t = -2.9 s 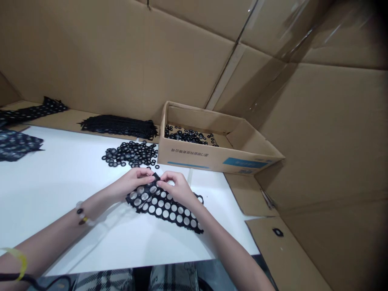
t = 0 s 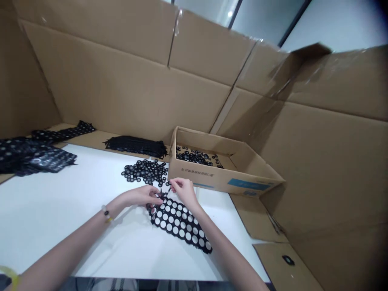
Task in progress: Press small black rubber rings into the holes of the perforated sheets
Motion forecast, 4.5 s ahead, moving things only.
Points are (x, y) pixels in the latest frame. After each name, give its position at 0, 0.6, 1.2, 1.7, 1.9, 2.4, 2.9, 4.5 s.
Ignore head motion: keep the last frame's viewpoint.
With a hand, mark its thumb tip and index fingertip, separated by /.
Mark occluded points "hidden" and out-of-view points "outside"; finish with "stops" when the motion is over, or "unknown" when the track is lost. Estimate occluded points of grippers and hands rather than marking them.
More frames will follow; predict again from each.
black perforated rubber sheet with empty holes: (178, 221) (172, 200) (131, 118) (134, 142) (137, 144) hidden hidden hidden
left hand: (163, 202)/(160, 202) (164, 163)/(160, 167) (102, 106)/(104, 106) (125, 135)/(125, 129) (134, 142)/(136, 138) (140, 162)/(141, 159) (139, 158)/(141, 156) (138, 161)/(141, 160)
right hand: (172, 178)/(170, 182) (179, 216)/(176, 209) (159, 125)/(162, 121) (142, 137)/(149, 135) (135, 144)/(142, 139) (147, 164)/(156, 160) (145, 160)/(150, 156) (135, 165)/(138, 161)

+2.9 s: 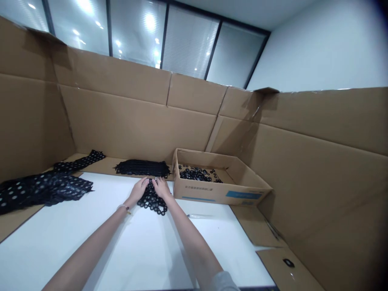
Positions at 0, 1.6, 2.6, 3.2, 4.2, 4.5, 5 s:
pile of small black rubber rings: (152, 199) (149, 193) (154, 201) (151, 197) (145, 202) (140, 203) (143, 206)
left hand: (147, 181)/(148, 178) (148, 183)/(150, 182) (191, 151)/(191, 151) (142, 185)/(142, 182) (144, 187)/(147, 186) (138, 186)/(141, 186) (114, 185)/(117, 184)
right hand: (153, 181)/(156, 178) (146, 188)/(148, 183) unknown

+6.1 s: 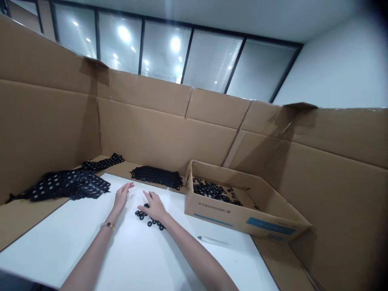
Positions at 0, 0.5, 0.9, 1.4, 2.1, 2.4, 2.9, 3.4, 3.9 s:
pile of small black rubber rings: (149, 217) (153, 218) (154, 219) (164, 216) (164, 216) (162, 215) (155, 210) (162, 208) (162, 208)
left hand: (129, 183)/(133, 184) (130, 188)/(132, 187) (132, 190)/(135, 187) (136, 192)/(138, 192) (150, 197)/(150, 195) (157, 202)/(161, 196) (127, 183)/(133, 184) (144, 190)/(146, 190) (143, 191)/(146, 191)
right hand: (140, 206)/(146, 192) (145, 207)/(140, 206) (153, 223)/(153, 216) (159, 189)/(161, 191) (202, 185)/(198, 180) (151, 236)/(168, 207) (147, 207)/(148, 206) (189, 170)/(191, 173) (166, 212)/(167, 203)

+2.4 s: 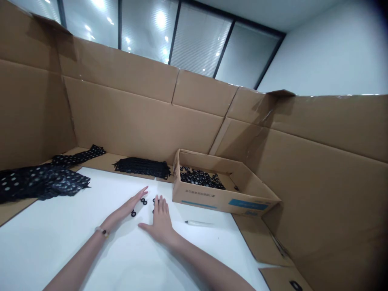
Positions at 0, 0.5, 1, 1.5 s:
pile of small black rubber rings: (149, 206) (142, 202) (149, 199) (149, 198)
left hand: (143, 193)/(147, 187) (109, 177)/(117, 177) (128, 182)/(131, 182) (127, 184)/(131, 184)
right hand: (138, 227)/(155, 198) (133, 199)/(134, 198) (176, 159)/(178, 163) (153, 202)/(154, 193)

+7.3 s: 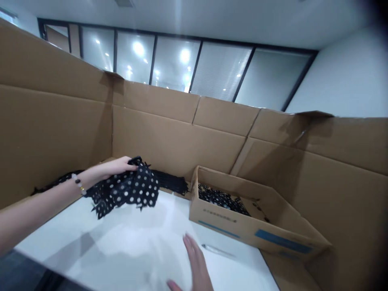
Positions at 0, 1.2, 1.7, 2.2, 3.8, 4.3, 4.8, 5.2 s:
black dotted rubber sheet with a torn hole: (118, 191) (106, 223) (83, 170) (104, 222) (108, 224) stops
black dotted rubber sheets: (135, 188) outside hidden hidden (186, 274) (186, 274) (186, 274) (182, 266)
white pen-like tool: (218, 251) (218, 251) (218, 251) (218, 251) hidden hidden hidden (215, 240)
left hand: (139, 168)/(140, 170) (136, 202)/(128, 201) (77, 150)/(77, 139) (138, 253)/(139, 232) outside/(227, 283) outside (127, 218)/(131, 211) (195, 260)/(194, 242)
right hand: (165, 272)/(178, 234) outside unknown

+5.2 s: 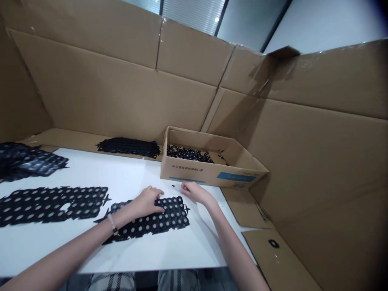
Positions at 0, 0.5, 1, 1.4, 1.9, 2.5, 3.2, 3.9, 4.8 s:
black dotted rubber sheets: (149, 219) (143, 215) (150, 211) (139, 212) (142, 212) (144, 210) (141, 211) stops
white pen-like tool: (184, 189) (194, 187) (187, 195) (180, 199) (187, 194) (189, 198) (183, 199) (187, 199) (184, 200)
left hand: (164, 210)/(165, 196) (159, 206)/(158, 202) (131, 210)/(129, 209) (151, 193)/(154, 184) (163, 192)/(160, 197) (164, 191)/(163, 195) (163, 192)/(162, 197) (165, 197)/(165, 197) (163, 193)/(159, 200)
right hand: (183, 191)/(182, 192) (183, 189)/(184, 185) (173, 202)/(181, 195) (167, 200)/(175, 196) (175, 188)/(177, 190) (173, 195)/(168, 191) (169, 193)/(165, 193) (170, 192)/(167, 190) (170, 195)/(166, 195)

